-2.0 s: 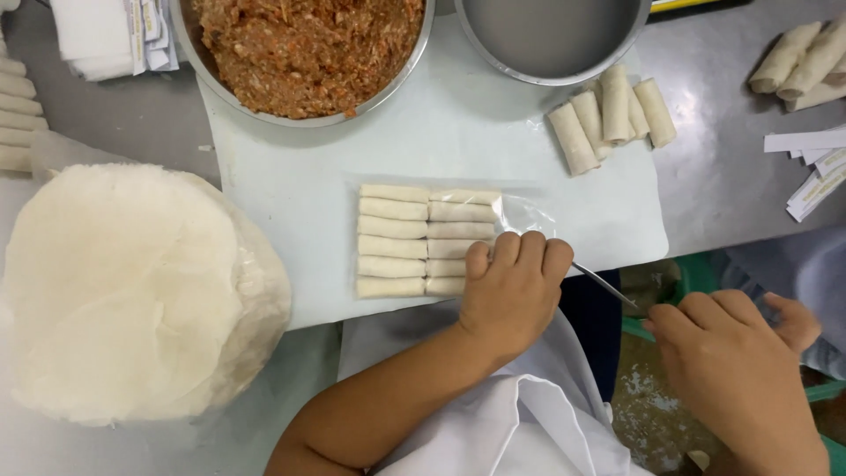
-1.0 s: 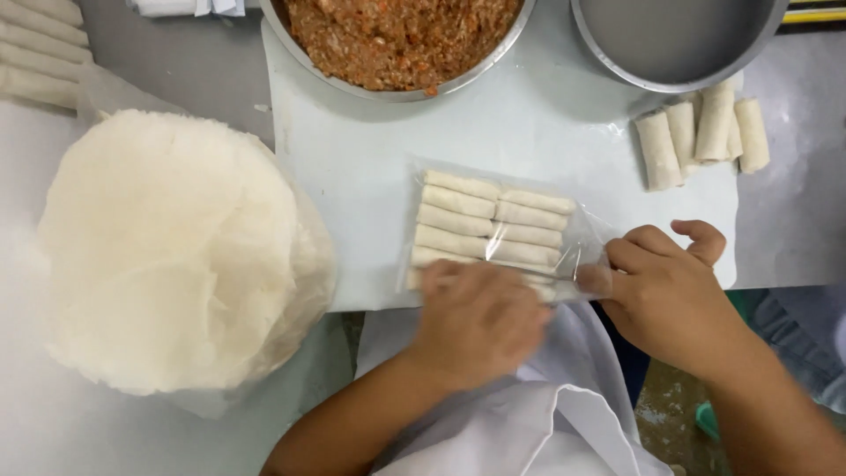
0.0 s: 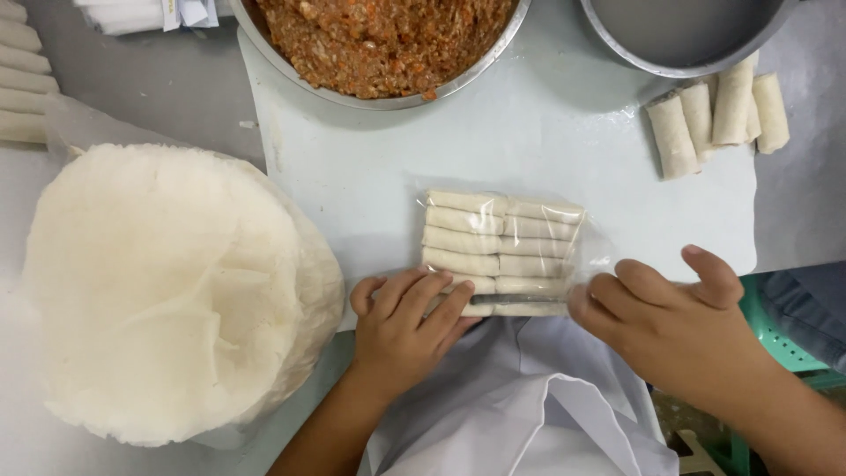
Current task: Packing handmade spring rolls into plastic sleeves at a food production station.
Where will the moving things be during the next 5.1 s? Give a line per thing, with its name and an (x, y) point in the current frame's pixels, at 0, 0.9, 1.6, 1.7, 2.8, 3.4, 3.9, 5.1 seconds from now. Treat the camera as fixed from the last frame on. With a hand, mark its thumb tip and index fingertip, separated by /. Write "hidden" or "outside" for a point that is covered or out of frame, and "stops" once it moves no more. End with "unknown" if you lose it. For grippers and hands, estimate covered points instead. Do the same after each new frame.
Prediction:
metal fork: (575, 308) (606, 291) (554, 284) (543, 284) (547, 269) (543, 271) (548, 250) (591, 250)
left hand: (478, 309)/(468, 288) (469, 315)/(426, 274) (469, 315)/(430, 276) (468, 314)/(429, 274) (468, 316)/(430, 266) (473, 317)/(438, 272) (469, 316)/(429, 272) (485, 316)/(449, 261)
right hand: (656, 295)/(607, 301) (680, 284)/(638, 299) (615, 283)/(577, 277) (609, 283)/(573, 276) (613, 277)/(570, 271) (612, 270)/(567, 269) (602, 261)/(568, 256) (660, 265)/(626, 271)

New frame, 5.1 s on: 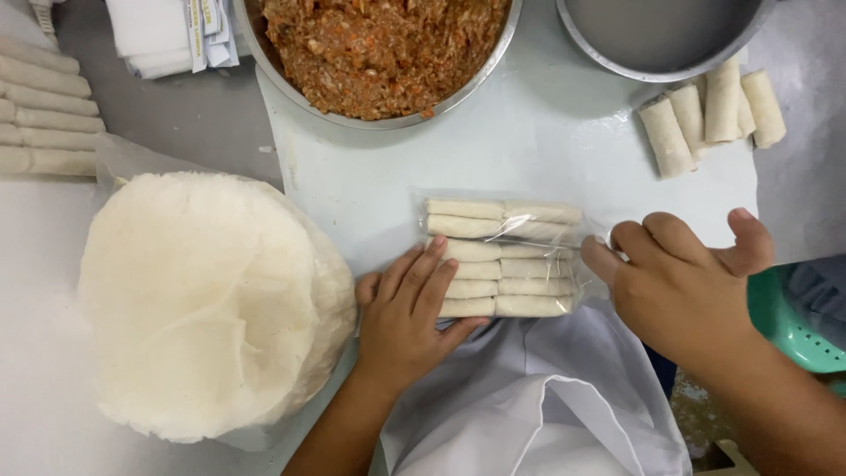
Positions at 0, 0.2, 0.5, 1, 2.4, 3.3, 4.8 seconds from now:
metal fork: (591, 250) (603, 252) (632, 262) (645, 260) (664, 280) (639, 268) (640, 303)
left hand: (488, 317)/(452, 265) (487, 316)/(456, 268) (505, 321)/(485, 291) (533, 320)/(527, 301) (539, 312)/(530, 280) (550, 312)/(532, 273) (525, 321)/(519, 318)
right hand: (660, 261)/(626, 269) (673, 253)/(633, 267) (718, 270)/(670, 275) (729, 259)/(677, 275) (718, 260)/(688, 293) (660, 268)/(655, 291) (713, 307)/(673, 322)

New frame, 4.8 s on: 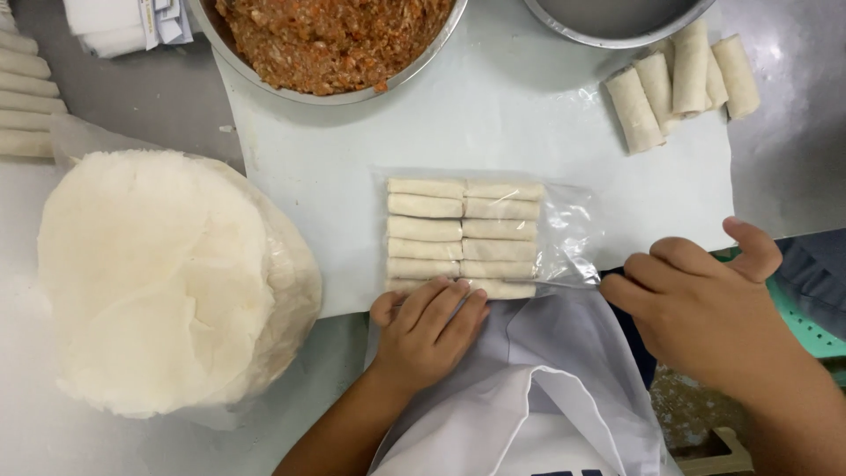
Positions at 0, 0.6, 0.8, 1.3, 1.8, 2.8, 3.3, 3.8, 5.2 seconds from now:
metal fork: (608, 286) (585, 284) (583, 284) (596, 286) (637, 265) (570, 223) (561, 220) (554, 215) (554, 209)
left hand: (487, 302)/(480, 299) (489, 302)/(483, 292) (489, 302)/(483, 290) (476, 279)/(482, 290) (491, 286)/(464, 223) (451, 235)/(448, 194) (447, 235)/(435, 198) (431, 229)/(423, 191) (439, 230)/(432, 194)
right hand: (681, 289)/(640, 304) (651, 284)/(616, 298) (651, 284)/(620, 302) (658, 286)/(620, 300) (676, 262)/(653, 280) (604, 217)/(589, 232) (599, 208)/(579, 228) (601, 209)/(588, 227) (610, 216)/(600, 233)

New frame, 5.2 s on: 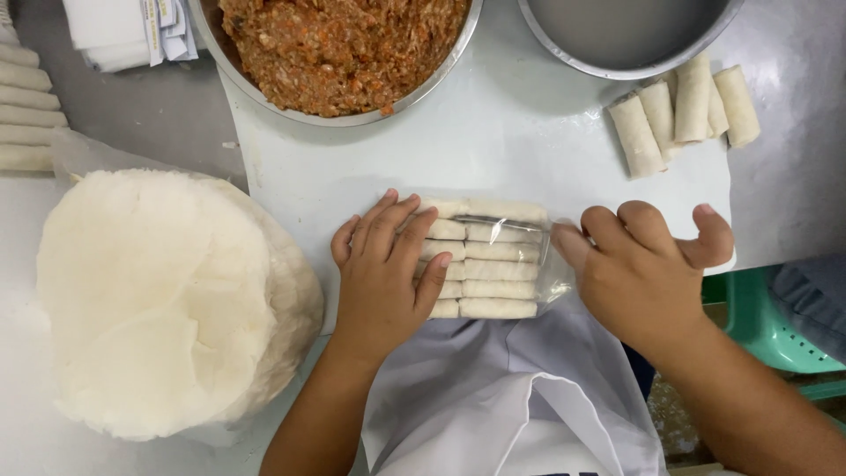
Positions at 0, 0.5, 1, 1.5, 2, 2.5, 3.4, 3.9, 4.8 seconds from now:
metal fork: (555, 230) (560, 245) (533, 234) (516, 236) (556, 239) (548, 239) (571, 243) (565, 249) (681, 288)
left hand: (442, 253)/(435, 215) (396, 249)/(389, 209) (400, 249)/(392, 212) (402, 250)/(403, 219) (404, 251)/(404, 220) (404, 253)/(404, 219) (434, 273)/(426, 231) (436, 293)/(416, 221) (595, 308)/(550, 215)
right hand: (611, 239)/(601, 255) (605, 241)/(585, 259) (561, 254)/(560, 228) (553, 257)/(546, 239) (607, 254)/(603, 243) (600, 239)/(574, 251) (628, 249)/(590, 253) (627, 262)/(594, 261) (697, 279)/(691, 291)

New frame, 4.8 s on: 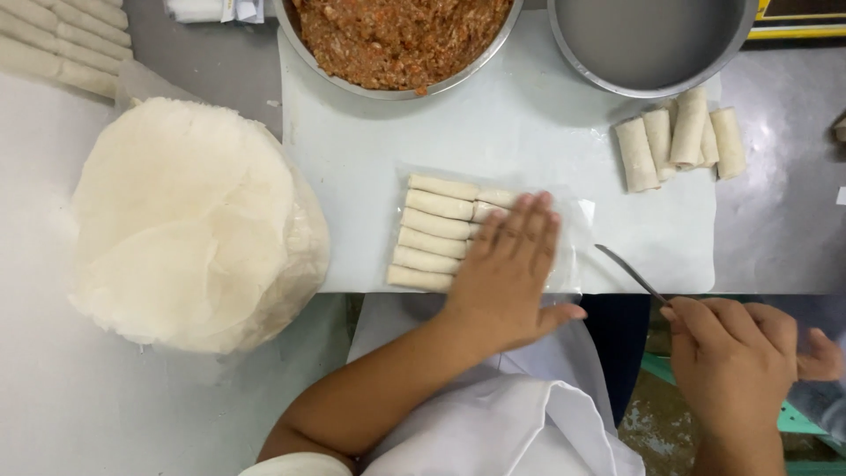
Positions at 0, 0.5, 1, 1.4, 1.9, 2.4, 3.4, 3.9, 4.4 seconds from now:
clear plastic sleeve of spring rolls: (473, 238) (470, 235) (471, 239) (467, 241) (467, 260) (626, 264) outside outside outside
metal fork: (668, 304) (702, 313) (653, 62) (493, 26) (497, 79) stops
left hand: (586, 305)/(557, 215) (576, 305)/(594, 270) (558, 298)/(560, 301) (550, 309)/(550, 325) (559, 327)/(557, 330) (463, 235)/(471, 210) (445, 254)/(443, 244) stops
right hand: (684, 298)/(677, 309) (696, 297)/(702, 300) (596, 73)/(646, 56) (475, 23)/(485, 38) (603, 301)/(536, 280) (785, 161)/(724, 223) outside outside outside

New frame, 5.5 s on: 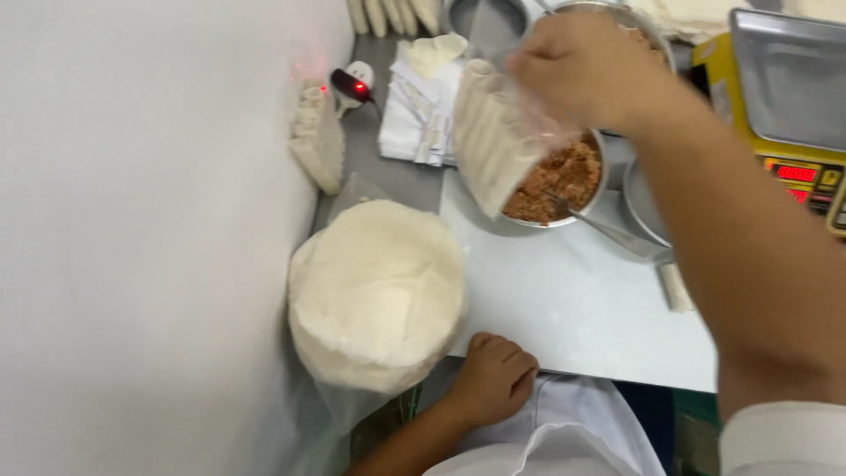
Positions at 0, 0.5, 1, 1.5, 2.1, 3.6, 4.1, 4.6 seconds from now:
clear plastic sleeve of spring rolls: (502, 136) (335, 124) (333, 129) (334, 136) (334, 136) (316, 136) (336, 138) (336, 138)
left hand: (530, 371)/(533, 372) (507, 399)/(511, 394) unknown
right hand: (514, 56)/(522, 90) (361, 103)/(366, 103) (357, 133)/(370, 139) (356, 135)/(361, 135) (575, 335)/(562, 331) (602, 329)/(587, 324) (644, 333)/(626, 328) (727, 255)/(717, 262)

